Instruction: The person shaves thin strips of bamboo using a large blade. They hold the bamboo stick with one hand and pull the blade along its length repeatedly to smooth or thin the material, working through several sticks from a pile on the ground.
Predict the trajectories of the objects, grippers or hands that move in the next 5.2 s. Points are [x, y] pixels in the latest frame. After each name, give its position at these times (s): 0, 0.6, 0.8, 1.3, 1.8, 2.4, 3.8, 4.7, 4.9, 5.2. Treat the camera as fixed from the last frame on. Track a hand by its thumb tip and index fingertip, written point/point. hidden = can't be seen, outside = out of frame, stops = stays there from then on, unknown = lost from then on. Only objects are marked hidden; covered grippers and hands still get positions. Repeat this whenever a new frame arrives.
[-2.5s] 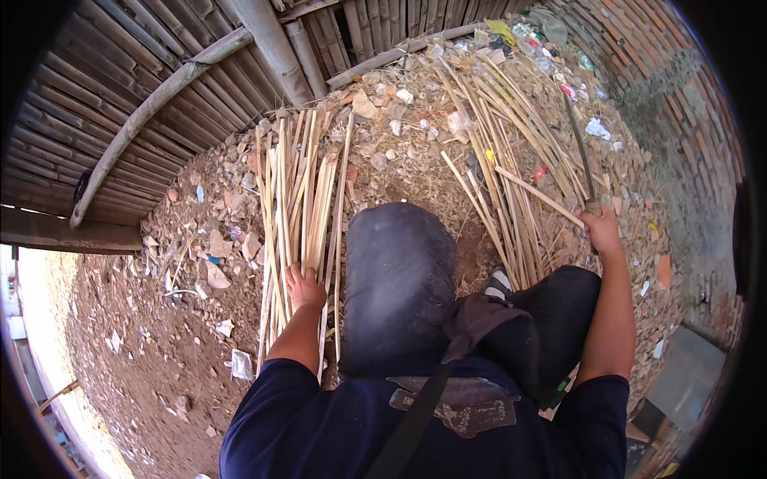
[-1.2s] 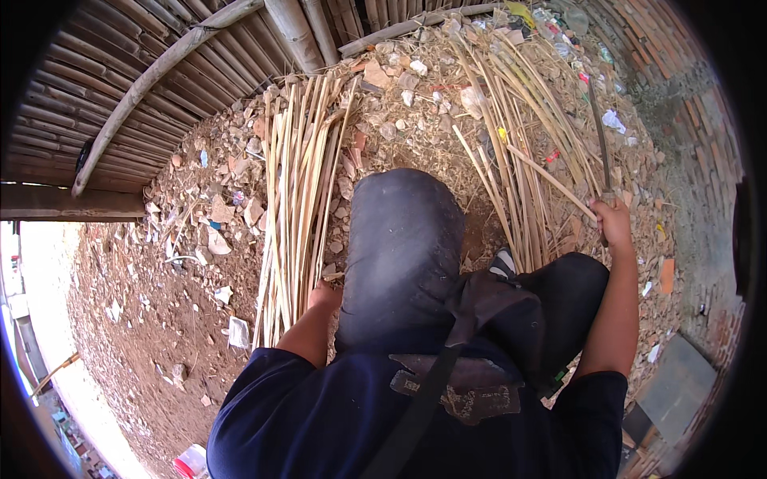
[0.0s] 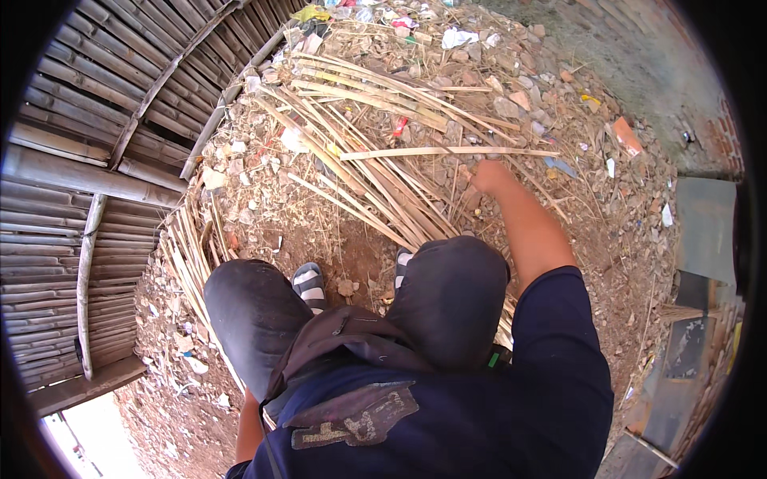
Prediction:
machete with wooden handle: [453, 156] [460, 186] [438, 175] [440, 160] [423, 54] [212, 219] [231, 234] [240, 235] [233, 223] [245, 200]
long flat bamboo strip: [449, 151] [464, 209] [463, 207] [456, 195] [437, 120] [261, 107] [268, 187] [268, 206] stops
left hand: [278, 381]/[281, 382] [268, 383]/[270, 384] [264, 381]/[266, 382] [211, 366]/[213, 365] [317, 245]/[295, 202] [236, 295]/[253, 307] [242, 360]/[237, 362] [244, 375]/[239, 379] [242, 370]/[238, 375] [239, 367]/[237, 373]
right hand: [473, 181]/[481, 177] [484, 225]/[487, 212] [444, 219]/[452, 210] [442, 204]/[446, 203] [429, 133]/[431, 121] [313, 233]/[308, 206] [310, 234]/[304, 217] [315, 231]/[308, 218] [314, 222]/[308, 207] [321, 209]/[318, 193]

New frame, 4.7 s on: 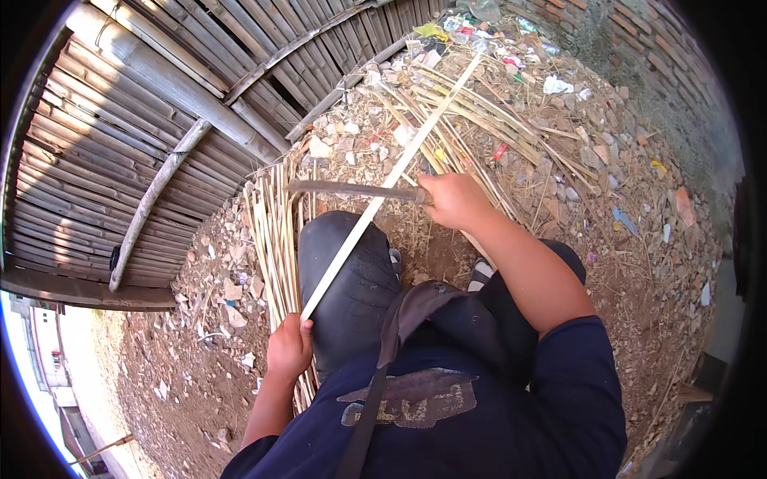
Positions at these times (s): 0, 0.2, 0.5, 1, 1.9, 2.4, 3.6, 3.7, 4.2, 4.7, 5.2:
machete with wooden handle: [362, 190] [360, 177] [377, 162] [370, 160] [387, 131] [396, 123] [381, 153] [376, 164] [370, 181] [365, 192] [390, 144]
long flat bamboo strip: [394, 175] [391, 171] [393, 175] [390, 175] [392, 177] [394, 173] [381, 183] [378, 183] [384, 181] [397, 184] [397, 187]
left hand: [310, 324]/[300, 328] [310, 318]/[300, 325] [306, 316]/[300, 323] [304, 323]/[295, 326] [295, 330]/[288, 329] [294, 330]/[287, 329] [295, 328]/[280, 326] [298, 330]/[281, 321] [297, 327]/[294, 327] [298, 327]/[297, 334] [299, 325]/[292, 329]
right hand: [432, 207]/[429, 195] [435, 199]/[434, 185] [443, 190]/[444, 176] [443, 190]/[443, 175] [449, 176]/[451, 160] [462, 167]/[462, 142] [449, 182]/[450, 166] [447, 189]/[445, 175] [443, 195]/[440, 182] [444, 196]/[436, 181] [448, 184]/[444, 171]

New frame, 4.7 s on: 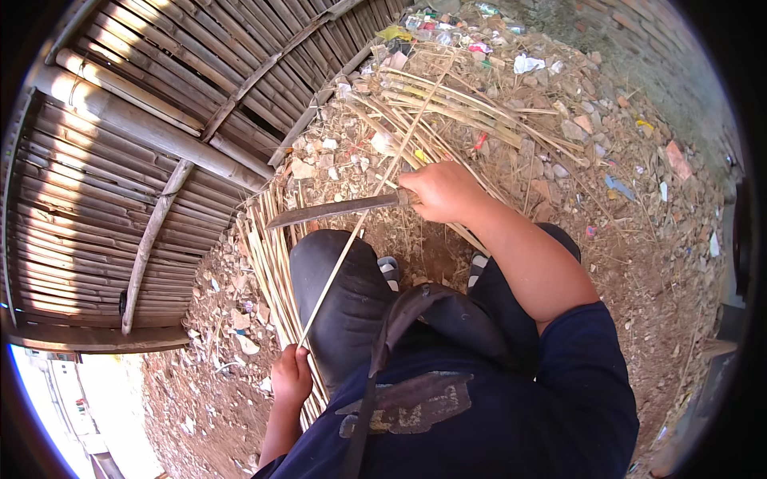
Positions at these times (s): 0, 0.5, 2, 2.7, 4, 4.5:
machete with wooden handle: [344, 207] [362, 155] [343, 187] [413, 115] [337, 185] [332, 215]
left hand: [302, 347]/[302, 353] [303, 345]/[298, 349] [299, 348]/[295, 351] [293, 352]/[294, 364] [317, 355]/[323, 369] [318, 354]/[321, 366]
right hand: [423, 198]/[412, 184] [425, 185]/[420, 173] [420, 187]/[414, 176] [447, 148]/[445, 133] [414, 199]/[404, 187] [408, 205]/[397, 194]

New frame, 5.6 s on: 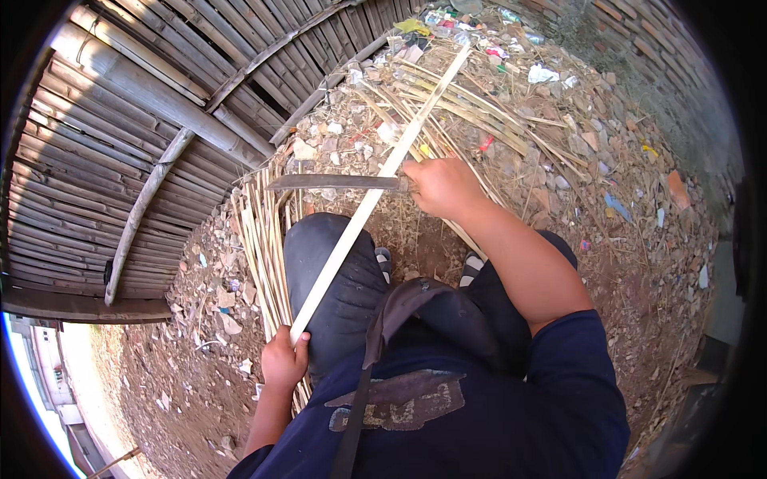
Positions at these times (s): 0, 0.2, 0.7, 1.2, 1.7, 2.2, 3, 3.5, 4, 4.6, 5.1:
machete with wooden handle: [343, 182] [348, 178] [344, 157] [353, 151] [341, 213] [341, 227] [345, 206] [358, 169] [350, 194] [374, 131] [338, 209]
long flat bamboo strip: [380, 183] [375, 185] [367, 178] [372, 177] [368, 183] [375, 191] [375, 185] [375, 183] [378, 183] [372, 182] [366, 193]
left hand: [307, 334]/[291, 341] [306, 332]/[298, 341] [304, 328]/[298, 337] [301, 332]/[298, 343] [312, 349]/[295, 352] [301, 353]/[299, 349] [298, 342]/[295, 333] [300, 334]/[298, 328] [298, 334]/[294, 326] [292, 333]/[289, 325] [289, 340]/[295, 338]
right hand: [423, 191]/[414, 180] [420, 199]/[415, 187] [423, 182]/[418, 169] [428, 181]/[425, 166] [421, 201]/[418, 191] [419, 213]/[417, 203] [422, 195]/[417, 181] [423, 196]/[422, 184] [420, 188]/[424, 178] [431, 171]/[433, 157] [408, 210]/[409, 195]

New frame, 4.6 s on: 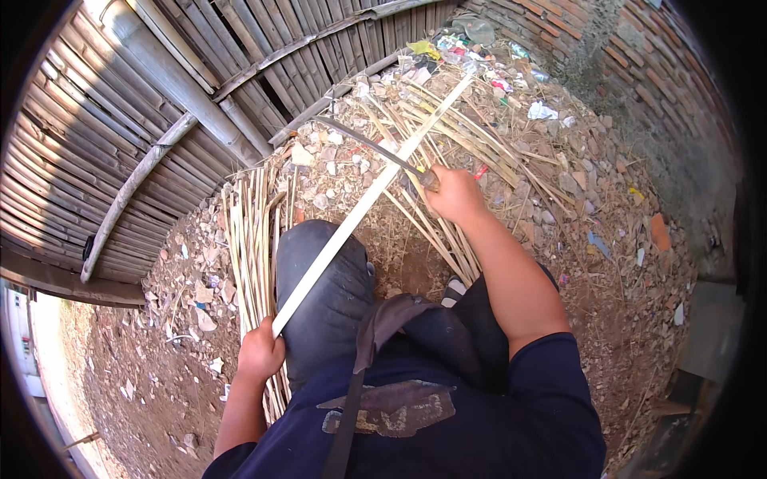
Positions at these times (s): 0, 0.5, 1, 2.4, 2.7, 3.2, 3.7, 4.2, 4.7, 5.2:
machete with wooden handle: [379, 148] [335, 220] [350, 183] [350, 206] [343, 215] [362, 192] [355, 182] [338, 219] [342, 221] [352, 209]
left hand: [274, 338]/[272, 329] [271, 344]/[277, 342] [278, 347]/[285, 346] [281, 354]/[289, 353] [281, 351]/[287, 354] [286, 343]/[293, 345] stops
right hand: [429, 194]/[432, 181] [403, 229]/[405, 215] [410, 216]/[410, 204] [420, 220]/[416, 208] [417, 223]/[411, 213] [421, 218]/[422, 208] [420, 207]/[420, 197] [414, 219]/[408, 206] [417, 209]/[415, 202] [424, 216]/[422, 202]

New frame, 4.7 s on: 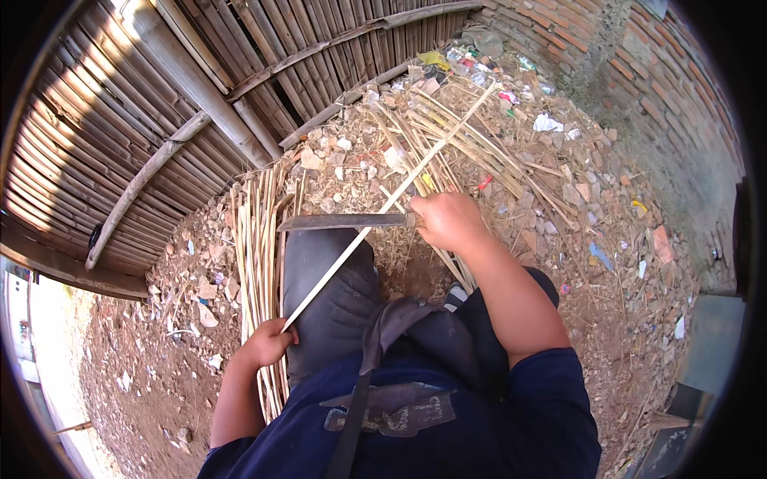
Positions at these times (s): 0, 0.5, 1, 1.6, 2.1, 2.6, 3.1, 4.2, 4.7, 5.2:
machete with wooden handle: [352, 220] [363, 210] [388, 177] [416, 152] [416, 154] [402, 166] [399, 158] [385, 177] [399, 156] [372, 189]
left hand: [288, 338]/[294, 341] [287, 337]/[295, 341] [289, 340]/[296, 343] [285, 336]/[290, 337] [288, 337]/[283, 336] [284, 338]/[278, 333] [282, 334]/[278, 330] [292, 330]/[281, 337] stops
right hand: [425, 213]/[424, 207] [432, 220]/[431, 207] [452, 214]/[448, 204] [464, 190]/[465, 181] [462, 196]/[465, 186] [452, 202]/[456, 188] [462, 196]/[460, 182] [444, 209]/[446, 197] [446, 203]/[447, 193] [435, 218]/[439, 208]

